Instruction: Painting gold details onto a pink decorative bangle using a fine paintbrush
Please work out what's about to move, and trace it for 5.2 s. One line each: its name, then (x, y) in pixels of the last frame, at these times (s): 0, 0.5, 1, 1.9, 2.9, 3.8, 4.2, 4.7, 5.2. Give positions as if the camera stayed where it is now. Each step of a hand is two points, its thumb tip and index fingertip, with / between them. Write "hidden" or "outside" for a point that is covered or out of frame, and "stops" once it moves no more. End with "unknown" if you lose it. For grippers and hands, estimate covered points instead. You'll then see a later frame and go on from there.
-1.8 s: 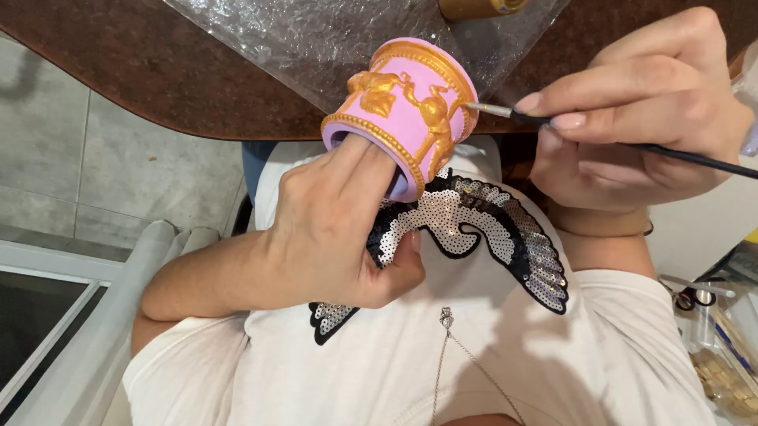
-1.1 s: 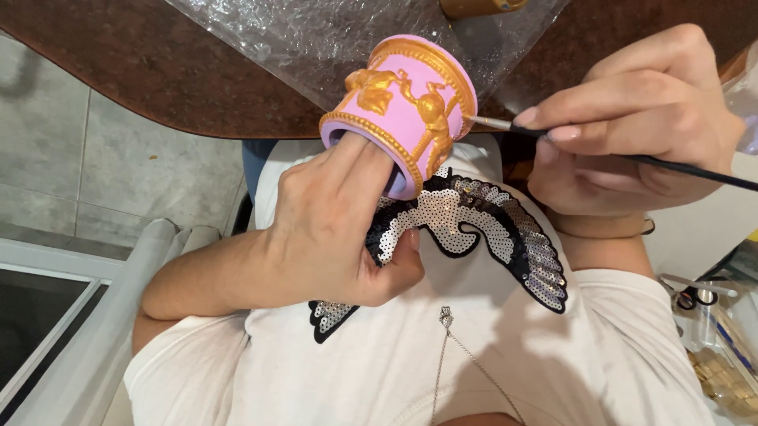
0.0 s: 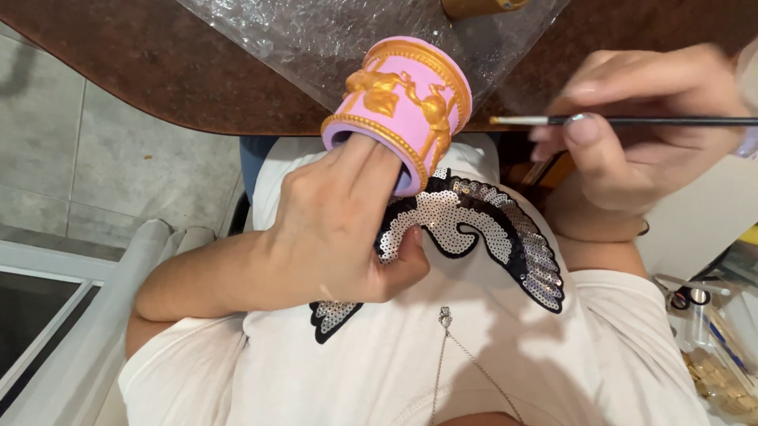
pink and gold decorative bangle: (398, 112) (391, 115) (392, 108) (392, 104) (390, 103) (388, 104) (387, 100) (370, 83) (375, 87)
fine black paintbrush: (628, 121) (618, 156) (597, 153) (590, 152) (580, 166) (572, 172) (590, 168) (688, 119) (702, 131)
left hand: (411, 230)/(407, 170) (413, 228)/(398, 170) (412, 226)/(400, 163) (413, 219)/(396, 168) (410, 218)/(394, 161) (410, 219)/(397, 154) (409, 218)/(391, 150) (386, 192)/(373, 138) (394, 184)/(373, 129)
right hand: (573, 106)/(577, 87) (508, 121)/(528, 126) (518, 128)/(505, 127) (512, 124)/(503, 124) (507, 145)/(495, 138) (499, 154)/(491, 140) (520, 133)/(512, 138) (623, 58)/(625, 63) (617, 52)/(609, 58)

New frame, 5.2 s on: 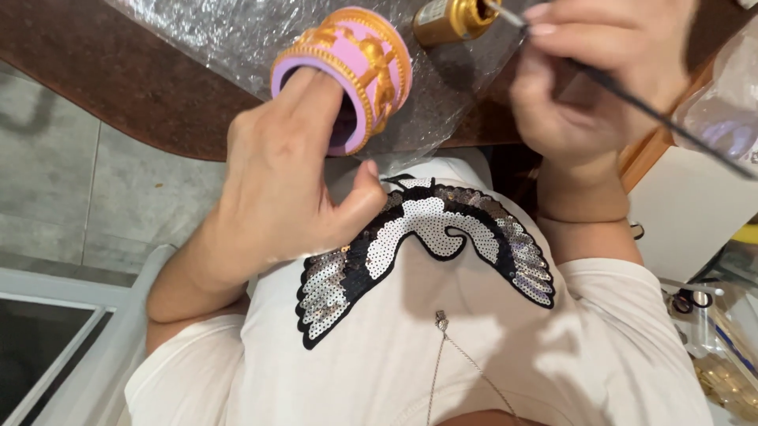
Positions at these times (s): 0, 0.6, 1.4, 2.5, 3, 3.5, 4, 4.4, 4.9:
pink and gold decorative bangle: (342, 79) (334, 92) stops
fine black paintbrush: (619, 91) (524, 151) (506, 153) (491, 165) (481, 174) (486, 171) (484, 173) (503, 139) (511, 146)
left hand: (366, 165)/(344, 117) (347, 157)/(334, 119) (352, 153)/(335, 114) (347, 154)/(327, 117) (347, 154)/(323, 120) (346, 153)/(322, 119) (347, 155)/(324, 118) (347, 156)/(340, 111) (347, 159)/(347, 109)
right hand: (539, 32)/(535, 39) (446, 125)/(462, 125) (432, 125)/(448, 125) (424, 133)/(441, 137) (413, 147)/(429, 145) (418, 141)/(433, 141) (412, 143)/(430, 144) (433, 108)/(451, 107) (437, 113)/(451, 111)

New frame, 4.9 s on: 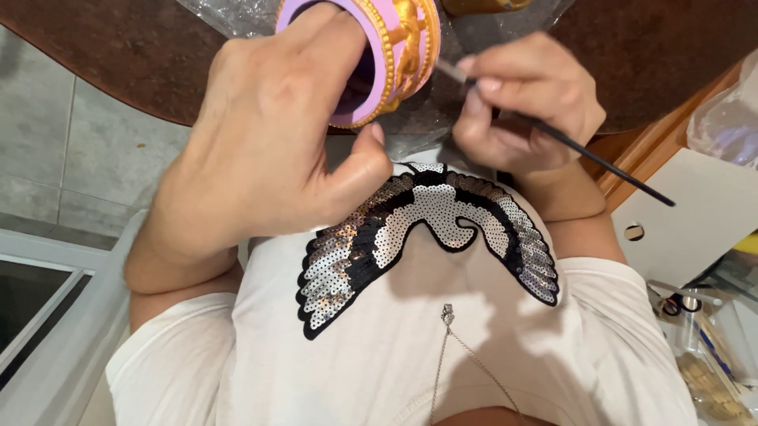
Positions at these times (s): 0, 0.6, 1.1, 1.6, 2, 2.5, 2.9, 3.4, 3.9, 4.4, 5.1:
pink and gold decorative bangle: (362, 50) (369, 49) (365, 46) (363, 48) (364, 47) (363, 45) (363, 45) (363, 45) (364, 46) (364, 44) (362, 33)
fine black paintbrush: (554, 133) (645, 82) (670, 115) (552, 116) (544, 118) (520, 160) (503, 170) (511, 167) (518, 153) (509, 157) (721, 93)
left hand: (372, 133)/(377, 74) (380, 133)/(362, 86) (378, 132)/(365, 82) (381, 133)/(375, 77) (380, 133)/(375, 73) (375, 126)/(369, 72) (375, 126)/(364, 79) (377, 123)/(370, 68) (378, 125)/(369, 70) (372, 122)/(369, 68) (348, 125)/(351, 68)
right hand: (473, 88)/(491, 87) (578, 5)/(582, 19) (597, 71)/(611, 78) (475, 73)/(495, 76) (474, 73)/(492, 75) (450, 119)/(467, 116) (448, 129)/(457, 118) (450, 121)/(463, 119) (463, 106)/(477, 106) (458, 116)/(471, 109) (692, 48)/(688, 46)

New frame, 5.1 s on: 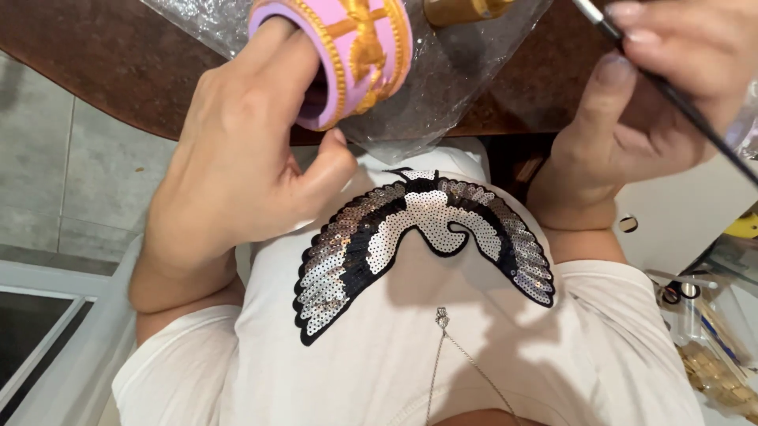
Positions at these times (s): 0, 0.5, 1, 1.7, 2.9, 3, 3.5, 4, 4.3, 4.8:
pink and gold decorative bangle: (335, 52) (334, 41) (336, 42) (335, 69) stops
fine black paintbrush: (667, 90) (649, 80) (595, 97) (530, 153) (481, 164) (478, 166) (486, 158) (491, 158) (506, 140) (478, 172)
left hand: (328, 137)/(328, 84) (324, 119)/(305, 79) (321, 115)/(304, 72) (327, 119)/(297, 92) (336, 127)/(306, 85) (338, 128)/(305, 87) (338, 127)/(305, 89) (340, 129)/(304, 87) (340, 131)/(308, 86) (328, 125)/(302, 91)
right hand: (634, 51)/(635, 47) (586, 28)/(586, 34) (548, 28)/(540, 30) (456, 121)/(464, 114) (412, 120)/(432, 126) (408, 129)/(424, 127) (413, 116)/(434, 118) (415, 119)/(430, 119) (424, 100)/(446, 103) (412, 132)/(427, 135)

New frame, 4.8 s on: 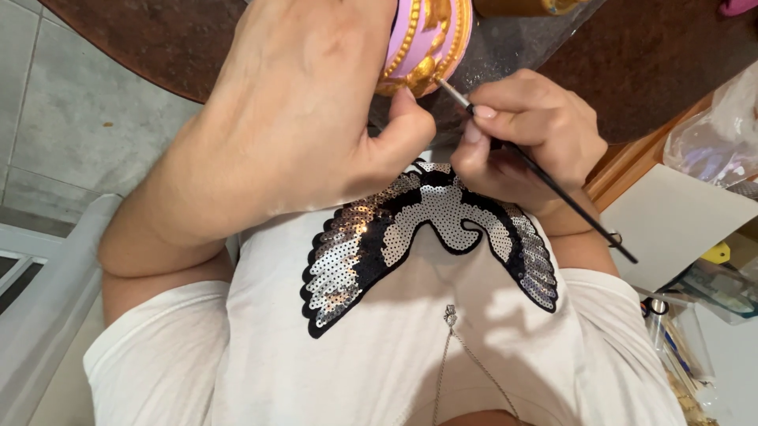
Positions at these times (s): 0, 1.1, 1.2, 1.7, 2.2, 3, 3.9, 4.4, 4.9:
pink and gold decorative bangle: (418, 31) (416, 34) (417, 32) (416, 33) (416, 31) (414, 33) (418, 66) (418, 42) (397, 9)
fine black paintbrush: (535, 169) (526, 177) (521, 179) (561, 153) (577, 133) (553, 168) (713, 161) (712, 176) (602, 112)
left hand: (399, 93)/(383, 50) (402, 91)/(383, 42) (405, 90)/(383, 39) (401, 90)/(377, 43) (415, 113)/(405, 43) (413, 108)/(397, 43) (382, 168)/(405, 99) (387, 90)/(376, 79) (351, 46)/(389, 70)
right hand: (470, 118)/(487, 124) (462, 123)/(474, 131) (454, 127)/(469, 134) (517, 105)/(541, 108) (508, 66)/(529, 77) (491, 105)/(507, 113) (670, 137)/(678, 142) (655, 143)/(667, 149) (583, 118)/(563, 106)

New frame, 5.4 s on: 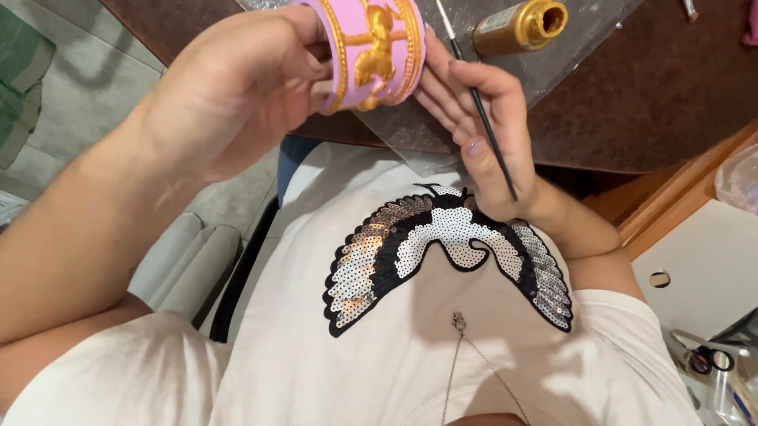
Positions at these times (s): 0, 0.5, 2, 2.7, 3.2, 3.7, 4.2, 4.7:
pink and gold decorative bangle: (361, 50) (360, 58) (420, 98) (416, 95) (410, 96) (411, 96) (412, 96) (405, 89)
fine black paintbrush: (476, 97) (502, 110) (598, 6) (579, 12) (627, 80) (687, 166) (613, 141) (683, 132)
gold paint bottle: (519, 28) (519, 28) (514, 53) (519, 34) stops
left hand: (318, 88)/(396, 58) (336, 130)/(331, 81) (426, 160)/(404, 131) (425, 157)/(402, 122) (415, 158)/(396, 126) (431, 164)/(412, 122) (434, 161)/(414, 128) (417, 150)/(386, 125)
right hand: (470, 140)/(456, 80) (473, 151)/(477, 93) (527, 79)/outside (487, 61)/outside (532, 111)/outside (630, 119)/(596, 75) (572, 103)/(563, 69) (661, 120)/(677, 123)

